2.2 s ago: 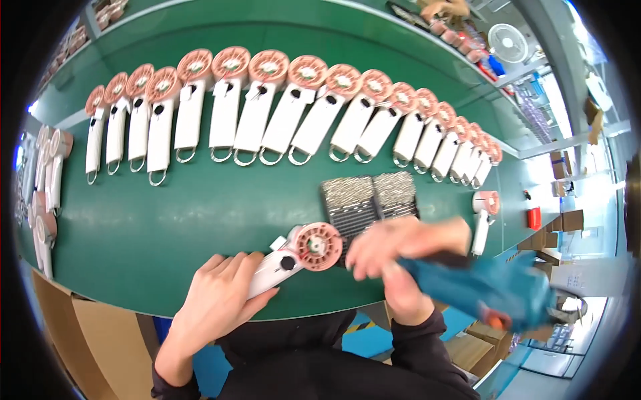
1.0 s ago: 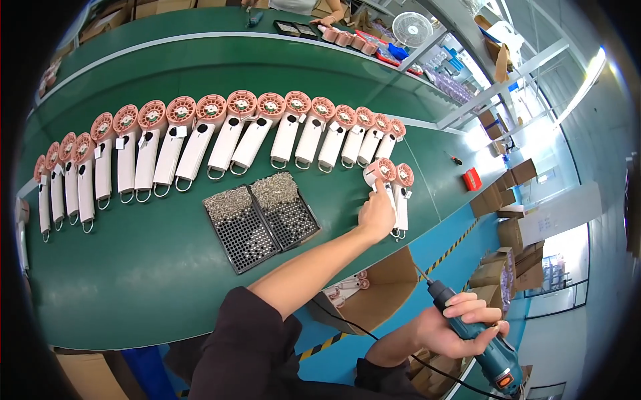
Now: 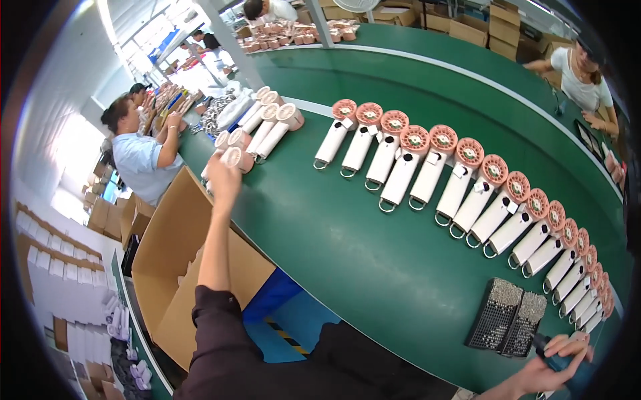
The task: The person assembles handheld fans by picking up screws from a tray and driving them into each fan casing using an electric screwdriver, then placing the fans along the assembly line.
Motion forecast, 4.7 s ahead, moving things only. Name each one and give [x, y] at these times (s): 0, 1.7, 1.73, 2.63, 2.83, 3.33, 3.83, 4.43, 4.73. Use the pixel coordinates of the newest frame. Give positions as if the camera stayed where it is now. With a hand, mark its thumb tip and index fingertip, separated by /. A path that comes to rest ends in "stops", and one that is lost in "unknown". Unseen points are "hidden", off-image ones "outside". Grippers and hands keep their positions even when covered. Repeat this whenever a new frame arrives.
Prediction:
teal electric screwdriver: [563, 364] [563, 346] [564, 345] [568, 338] [571, 331] [566, 328] [562, 338] [520, 352] [506, 356]
white and pink handheld fan: [230, 166] [230, 166] [230, 166] [370, 247] [421, 267] [451, 272] stops
left hand: [231, 163]/[224, 153] [267, 230]/[267, 232] [252, 200]/[250, 200] [356, 269]/[353, 248] [405, 287]/[410, 273] [455, 307]/[451, 278] [459, 310]/[454, 279] stops
right hand: [585, 355]/[577, 348] [573, 329]/[576, 320] [573, 327]/[576, 318] [560, 313]/[572, 308] [563, 305]/[572, 300] [560, 303]/[569, 302] [568, 321]/[574, 313] [516, 358]/[532, 343] [498, 360]/[518, 349]

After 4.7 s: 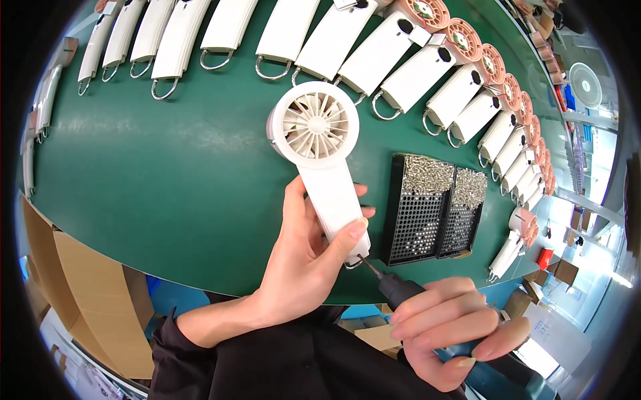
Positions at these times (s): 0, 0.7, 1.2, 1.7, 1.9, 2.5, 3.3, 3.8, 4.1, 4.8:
teal electric screwdriver: [471, 355] [542, 299] [537, 293] [536, 314] [533, 340] [476, 378] [519, 320] [513, 323] [514, 352] [477, 377]
white and pink handheld fan: [324, 172] [343, 205] [345, 232] [360, 242] [358, 241] [338, 242] [363, 246] [358, 247] [343, 269] [326, 268]
left hand: [359, 223]/[337, 174] [315, 251]/[299, 182] [281, 259]/[309, 224] [289, 263]/[352, 241] [292, 264]/[358, 242] [296, 269]/[357, 244] [289, 262]/[353, 243] [286, 264]/[349, 244] [285, 281]/[346, 265] [300, 289]/[358, 271]
right hand: [459, 367]/[490, 337] [549, 284]/[561, 269] [530, 260]/[541, 254] [547, 299]/[557, 281] [551, 350]/[568, 318] [447, 364]/[481, 337] [517, 298]/[535, 282] [509, 299]/[521, 286] [531, 356]/[553, 330] [427, 347]/[484, 329]

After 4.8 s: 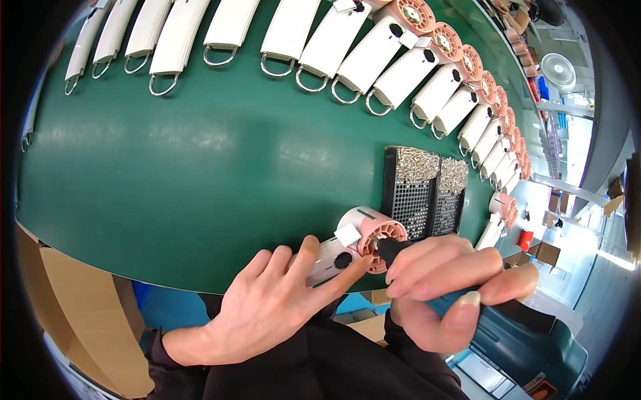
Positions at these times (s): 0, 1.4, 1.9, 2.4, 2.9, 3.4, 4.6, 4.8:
teal electric screwdriver: [496, 325] [528, 246] [519, 316] [523, 294] [532, 292] [511, 361] [516, 301] [524, 280]
white and pink handheld fan: [346, 252] [347, 228] [347, 235] [351, 236] [348, 237] [453, 259] [492, 209] [492, 209]
left hand: [306, 282]/[362, 257] [293, 257]/[343, 233] [291, 264]/[353, 239] [301, 267]/[357, 239] [296, 267]/[355, 237] [396, 282]/[452, 267] [403, 68]/[395, 31] unknown
right hand: [448, 307]/[491, 286] [524, 217]/[529, 215] [535, 326]/[552, 297] [520, 282]/[530, 261] [502, 250]/[508, 244] [519, 377]/[533, 362] [538, 328]/[532, 311] [550, 291]/[538, 277]

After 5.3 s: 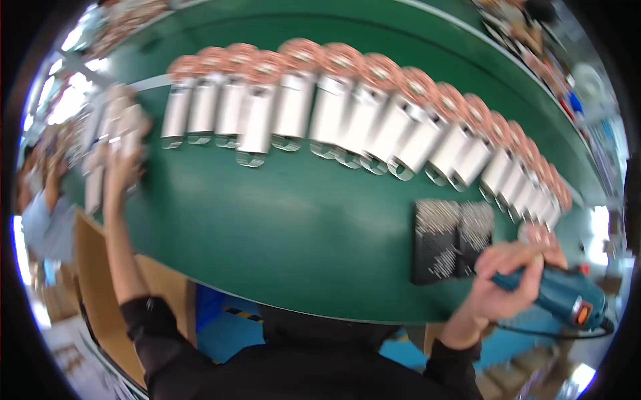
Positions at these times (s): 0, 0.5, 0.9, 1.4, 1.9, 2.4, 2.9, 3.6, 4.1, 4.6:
teal electric screwdriver: [551, 290] [536, 265] [532, 255] [525, 275] [482, 307] [464, 314] [537, 306] [533, 287] [498, 326] [467, 321]
white and pink handheld fan: [130, 140] [259, 225] [341, 220] [364, 213] [364, 213] [366, 214] [373, 224] [373, 261] [383, 263] [382, 262]
left hand: [156, 140]/[151, 140] [254, 243]/[261, 229] [360, 261]/[349, 230] [390, 251]/[375, 217] [391, 251]/[377, 218] [393, 249]/[378, 219] [365, 263]/[363, 222] [333, 282]/[362, 259] [345, 284]/[390, 265] [345, 286]/[390, 265]
right hand: [538, 261]/[548, 250] [519, 238]/[533, 228] [513, 228]/[527, 219] [531, 257]/[538, 243] [483, 314]/[497, 289] [446, 315]/[469, 294] [538, 290]/[547, 274] [526, 262]/[538, 256] [511, 343]/[529, 307] [433, 315]/[463, 299]

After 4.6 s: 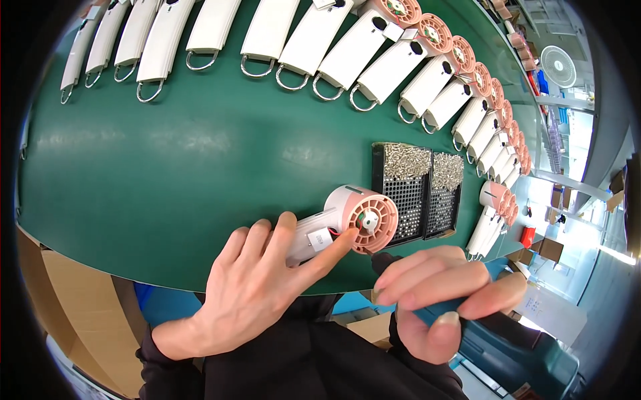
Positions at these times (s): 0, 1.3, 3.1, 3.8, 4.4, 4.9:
teal electric screwdriver: [486, 335] [503, 289] [508, 364] [537, 243] [535, 243] [545, 289]
white and pink handheld fan: [333, 228] [338, 227] [330, 242] [339, 220] stops
left hand: [283, 260]/[343, 229] [275, 258]/[339, 230] [285, 270]/[340, 243] [285, 250]/[331, 216] [284, 252]/[328, 215] [286, 250]/[344, 219]
right hand: [439, 329]/[473, 300] [495, 269]/[504, 257] [430, 337]/[497, 309] [529, 211]/[533, 207] [531, 214]/[529, 213] [554, 273]/[570, 243]

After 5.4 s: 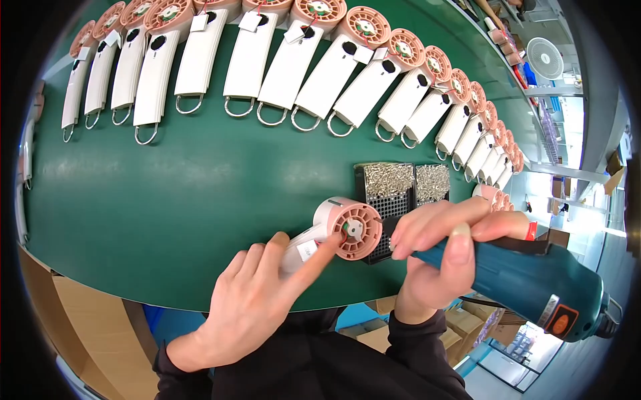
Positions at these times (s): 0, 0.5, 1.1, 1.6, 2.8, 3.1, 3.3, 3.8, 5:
teal electric screwdriver: [516, 278] [523, 276] [513, 368] [507, 375] [522, 276] [527, 265] [519, 261] [506, 272] [460, 325]
white and pink handheld fan: [320, 240] [309, 249] [478, 236] [468, 215] [474, 209] stops
white and pink handheld fan: hidden hidden hidden hidden hidden [29, 224] [102, 218] [249, 215] [306, 198]
left hand: [284, 274]/[321, 239] [281, 278]/[276, 238] [452, 265]/[468, 224] [454, 255]/[469, 223] [39, 195]/[35, 209] [32, 239]/[43, 223] [98, 243]/[114, 223] [284, 253]/[269, 216] [336, 242]/[322, 204]
right hand: [465, 230]/[476, 225] [450, 247]/[476, 228] [528, 373]/[540, 359] [517, 379]/[529, 367] [516, 252]/[518, 234] [501, 233]/[512, 219] [492, 233]/[505, 219] [483, 243]/[490, 233] [470, 335]/[480, 305]

